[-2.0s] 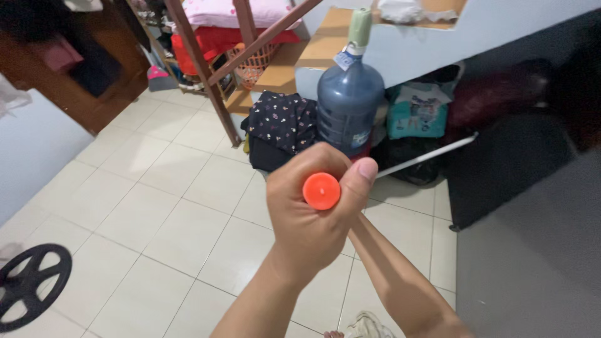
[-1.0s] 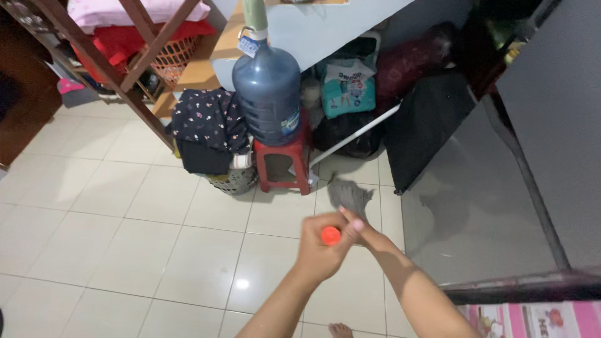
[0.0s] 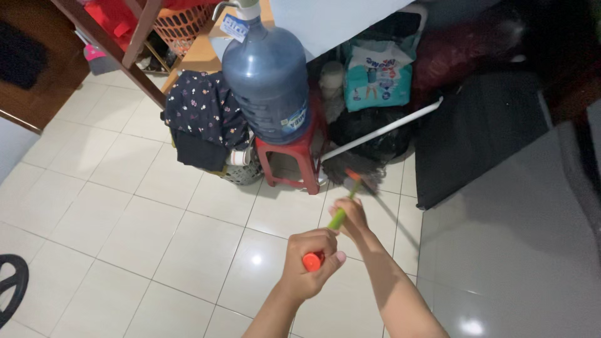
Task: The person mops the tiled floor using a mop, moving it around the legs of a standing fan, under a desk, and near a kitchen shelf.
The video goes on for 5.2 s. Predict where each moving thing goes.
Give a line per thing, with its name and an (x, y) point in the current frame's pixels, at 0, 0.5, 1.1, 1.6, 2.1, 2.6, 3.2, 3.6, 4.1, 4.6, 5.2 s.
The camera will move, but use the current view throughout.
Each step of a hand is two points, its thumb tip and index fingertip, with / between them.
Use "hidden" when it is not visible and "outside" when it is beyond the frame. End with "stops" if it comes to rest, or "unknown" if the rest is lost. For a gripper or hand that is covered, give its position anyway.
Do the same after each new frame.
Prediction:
gray string mop with green and orange handle: (342, 212) (368, 227) (367, 235) (316, 231) (261, 254) (200, 261) (231, 245) (321, 241) (329, 269) (318, 244) (253, 237)
left hand: (342, 255)/(323, 261) (358, 262)/(340, 264) (358, 275)/(341, 282) (296, 269)/(282, 277) (204, 279)/(186, 291) (145, 294)/(143, 313) (167, 265)/(157, 282) (287, 249)/(274, 257) (286, 254)/(272, 260) (265, 229)/(255, 244) (184, 233)/(179, 254)
right hand: (330, 210)/(339, 215) (362, 215)/(370, 222) (364, 218)/(363, 225) (314, 222)/(319, 224) (267, 240)/(275, 247) (219, 252)/(223, 252) (249, 236)/(252, 238) (332, 232)/(334, 235) (337, 255)/(342, 263) (333, 232)/(332, 234) (275, 233)/(273, 232)

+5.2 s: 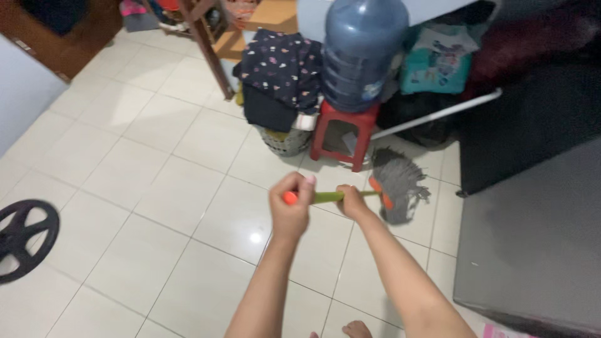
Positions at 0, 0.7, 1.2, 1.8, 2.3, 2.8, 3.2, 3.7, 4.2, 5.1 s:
gray string mop with green and orange handle: (340, 196) (195, 221) (256, 231) (405, 267) outside outside (463, 337) (426, 309) (240, 244) (78, 303)
left hand: (311, 177)/(304, 198) (145, 227)/(148, 252) (187, 207)/(189, 228) (401, 262)/(390, 274) (474, 326)/(447, 336) outside outside/(492, 333) (431, 309)/(406, 304) (164, 254)/(149, 268) outside
right hand: (339, 201)/(338, 199) (198, 216)/(200, 220) (259, 224)/(261, 225) (388, 245)/(392, 250) (409, 302)/(410, 307) (447, 296)/(446, 299) (445, 303)/(446, 309) (416, 285)/(417, 292) (256, 228)/(261, 232) (119, 288)/(125, 282)

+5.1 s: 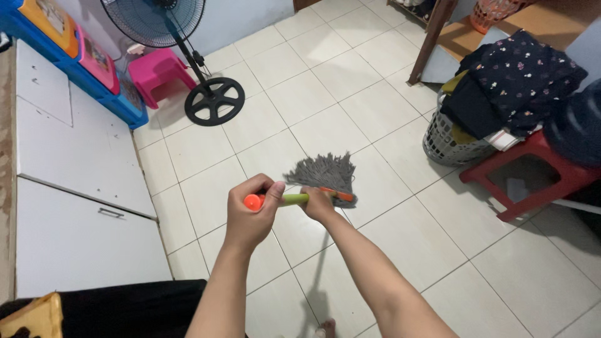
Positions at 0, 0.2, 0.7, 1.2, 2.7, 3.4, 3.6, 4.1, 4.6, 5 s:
gray string mop with green and orange handle: (304, 198) (342, 210) (457, 238) (382, 205) outside (400, 227) (404, 238) (324, 274) outside outside
left hand: (282, 182)/(278, 198) (327, 192)/(322, 205) (456, 196)/(449, 205) (390, 192)/(382, 208) (276, 323)/outside (413, 237)/(402, 243) (393, 241)/(390, 250) (311, 285)/(307, 305) outside outside
right hand: (297, 201)/(302, 199) (333, 210)/(335, 209) (438, 239)/(444, 233) (365, 202)/(366, 201) (267, 337)/(251, 317) (381, 218)/(384, 216) (390, 236)/(392, 230) (314, 266)/(318, 261) outside (291, 332)/(293, 310)

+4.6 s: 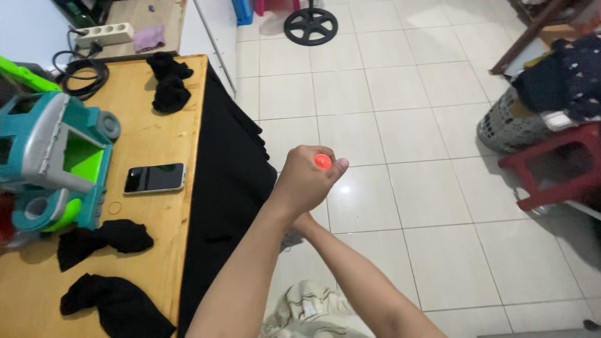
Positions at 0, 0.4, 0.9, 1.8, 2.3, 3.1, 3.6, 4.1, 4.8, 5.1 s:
gray string mop with green and orange handle: (312, 192) (370, 218) (478, 250) (345, 267) (266, 337) (392, 302) (454, 303) (453, 290) (397, 285) (333, 287)
left hand: (345, 161)/(329, 177) (438, 199)/(415, 204) (499, 264)/(484, 262) (353, 262)/(339, 279) outside outside/(429, 334) (456, 308)/(443, 310) (478, 295)/(456, 302) (428, 287)/(407, 303) (341, 298)/(328, 313)
right hand: (267, 204)/(270, 190) (339, 204)/(345, 191) (460, 241)/(460, 237) (329, 251)/(335, 250) (241, 305)/(245, 274) (388, 256)/(375, 257) (441, 287)/(441, 283) (426, 277)/(429, 272) (371, 268)/(374, 264) (306, 256)/(306, 251)

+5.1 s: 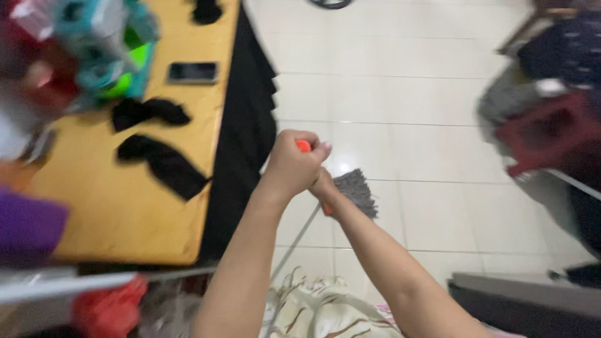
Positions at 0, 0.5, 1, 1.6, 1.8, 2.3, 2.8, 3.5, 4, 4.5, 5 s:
gray string mop with green and orange handle: (321, 182) (262, 218) (319, 246) (399, 277) (362, 255) (258, 267) outside outside (167, 309) (149, 333) outside
left hand: (328, 146)/(317, 160) (273, 171)/(260, 189) (329, 230)/(312, 248) (395, 308)/(387, 310) (355, 275)/(348, 280) (233, 288)/(226, 302) outside outside outside outside outside
right hand: (299, 176)/(299, 173) (231, 197)/(232, 186) (308, 237)/(309, 233) (385, 262)/(387, 260) (351, 242)/(350, 240) (259, 253)/(263, 250) (168, 321)/(168, 296) outside/(153, 335) (177, 268)/(174, 274) (148, 319)/(143, 319) outside

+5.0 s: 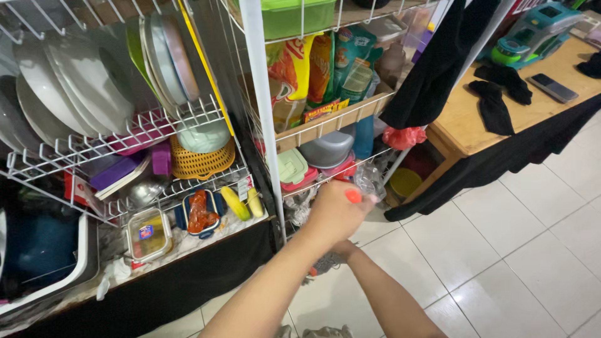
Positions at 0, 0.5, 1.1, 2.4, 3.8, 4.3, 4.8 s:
gray string mop with green and orange handle: (335, 237) (355, 229) (355, 229) (395, 285) (291, 262) (286, 268) (216, 288)
left hand: (374, 200)/(363, 208) (373, 228)/(363, 230) (369, 227)/(358, 233) (387, 268)/(381, 273) (290, 302)/(280, 311) (289, 301)/(277, 308) (169, 301)/(157, 322)
right hand: (319, 226)/(312, 215) (345, 212)/(344, 206) (349, 219)/(339, 218) (386, 281)/(387, 279) (293, 251)/(299, 256) (288, 268)/(294, 268) (228, 279)/(230, 276)

